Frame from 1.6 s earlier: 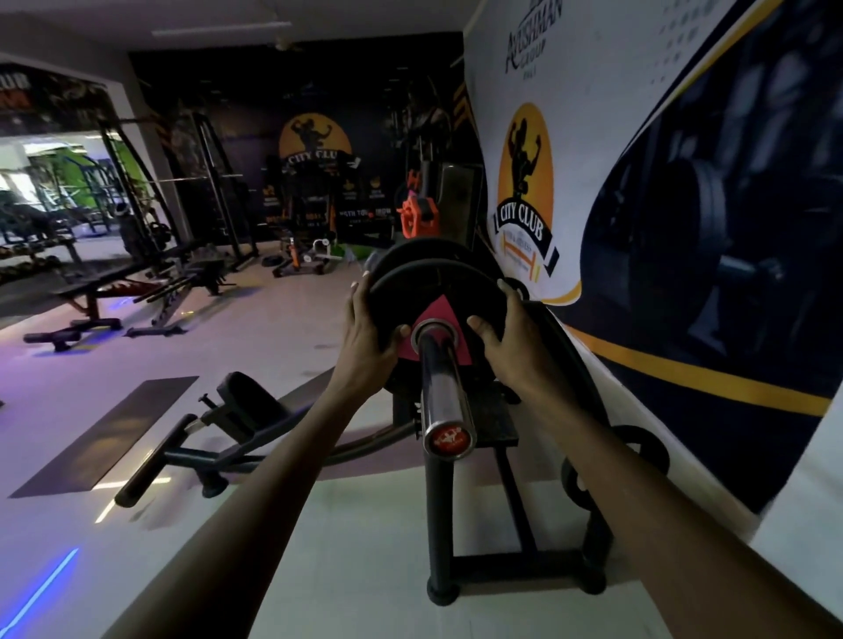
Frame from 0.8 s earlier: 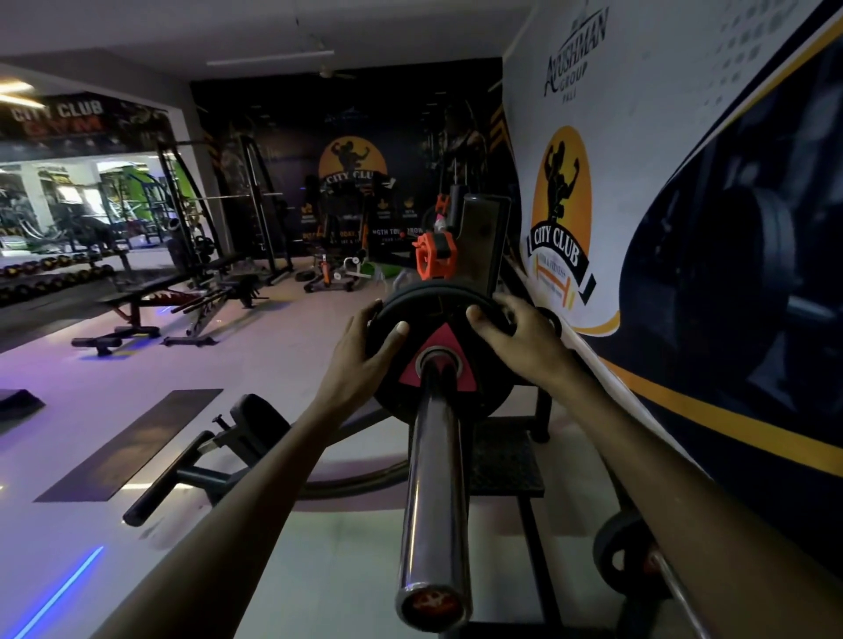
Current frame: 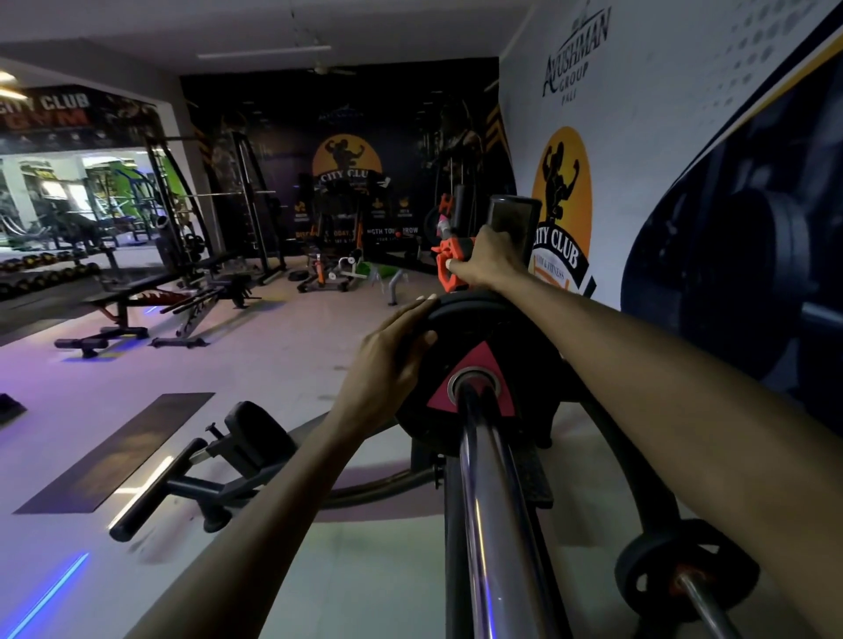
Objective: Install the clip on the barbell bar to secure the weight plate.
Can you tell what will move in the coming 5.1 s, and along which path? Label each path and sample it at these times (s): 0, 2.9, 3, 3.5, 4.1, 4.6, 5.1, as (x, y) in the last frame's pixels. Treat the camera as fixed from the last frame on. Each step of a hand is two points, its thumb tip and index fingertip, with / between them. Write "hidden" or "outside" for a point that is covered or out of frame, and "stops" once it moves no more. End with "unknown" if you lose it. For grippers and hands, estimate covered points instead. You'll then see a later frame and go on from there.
orange barbell clip: (453, 264) outside outside outside (484, 443) (478, 400) (483, 400)
left hand: (428, 333)/(430, 291) outside outside outside/(448, 626) (450, 458)/(441, 430) (482, 376)/(461, 391) (500, 330)/(471, 368)
right hand: (450, 263)/(470, 257) outside outside outside/(569, 591) (516, 456)/(516, 420) (509, 420)/(510, 387) (513, 418)/(509, 397)

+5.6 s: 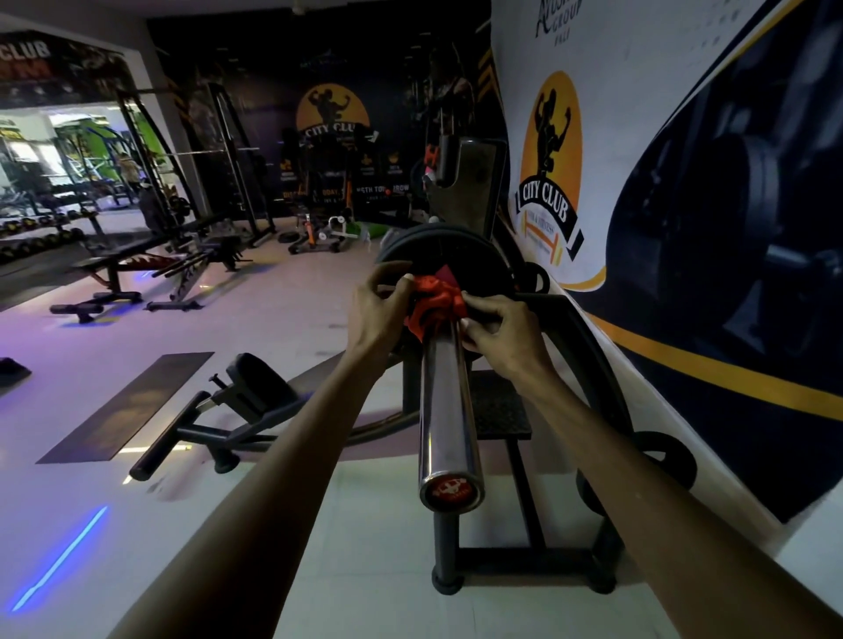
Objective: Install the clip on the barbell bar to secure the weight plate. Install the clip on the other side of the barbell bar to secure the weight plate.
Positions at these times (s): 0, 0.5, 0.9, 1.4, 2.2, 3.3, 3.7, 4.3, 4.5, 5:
left hand: (411, 275)/(417, 270) (427, 353)/(417, 277) (418, 339)/(406, 290) (418, 352)/(403, 295) (84, 635)/(83, 624) outside outside outside (23, 303)/(27, 301) (134, 256)/(142, 253)
right hand: (464, 324)/(463, 294) (463, 322)/(464, 295) (463, 318)/(463, 295) (464, 339)/(467, 302) (179, 604)/(200, 570) outside outside (11, 314)/(29, 309) (49, 302)/(65, 298) (149, 260)/(162, 258)

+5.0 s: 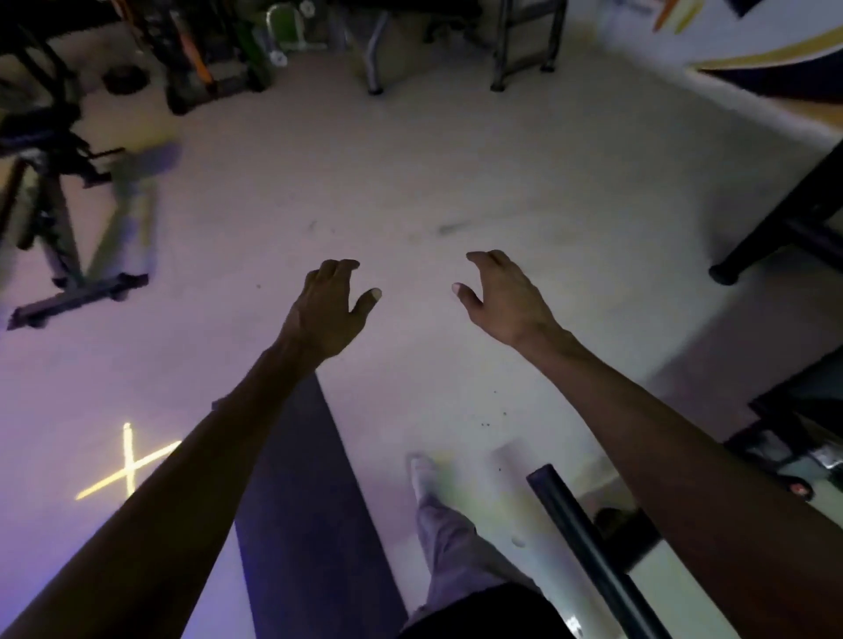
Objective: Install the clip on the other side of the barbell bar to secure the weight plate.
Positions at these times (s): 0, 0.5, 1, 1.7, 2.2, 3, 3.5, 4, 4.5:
left hand: (375, 289)/(353, 263) (465, 51)/(460, 36) outside outside outside outside outside outside outside
right hand: (461, 284)/(474, 256) (526, 56)/(550, 41) outside outside outside outside outside outside outside

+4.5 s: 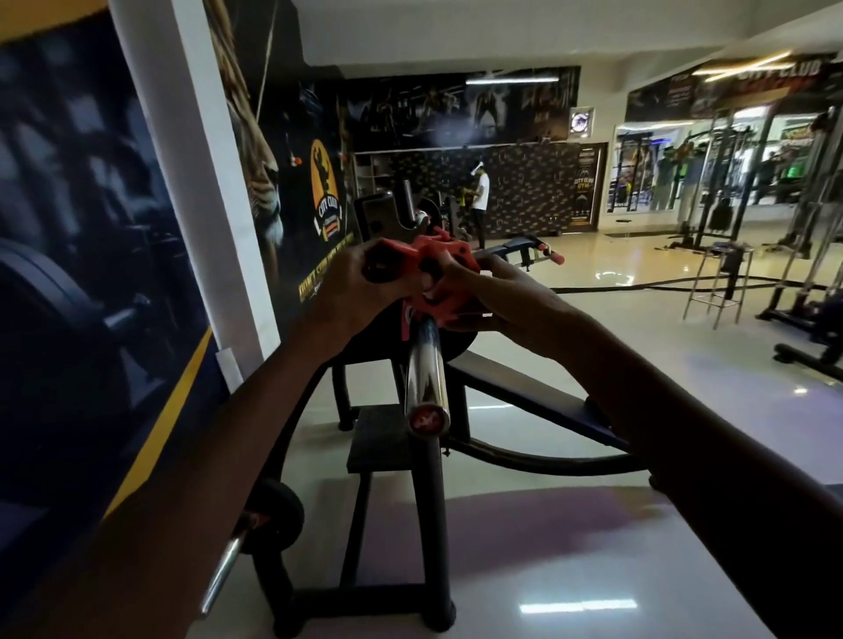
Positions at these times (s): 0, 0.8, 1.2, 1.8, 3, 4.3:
orange barbell clip: (440, 279) (425, 424) (429, 405) (424, 345) (423, 314) (424, 314)
left hand: (429, 285)/(413, 262) (411, 438)/(404, 392) (402, 421)/(400, 378) (403, 357)/(402, 329) (400, 333)/(418, 278) (405, 324)/(406, 302)
right hand: (446, 269)/(437, 280) (444, 441)/(442, 401) (459, 431)/(450, 378) (447, 358)/(445, 341) (437, 312)/(438, 301) (441, 313)/(446, 297)

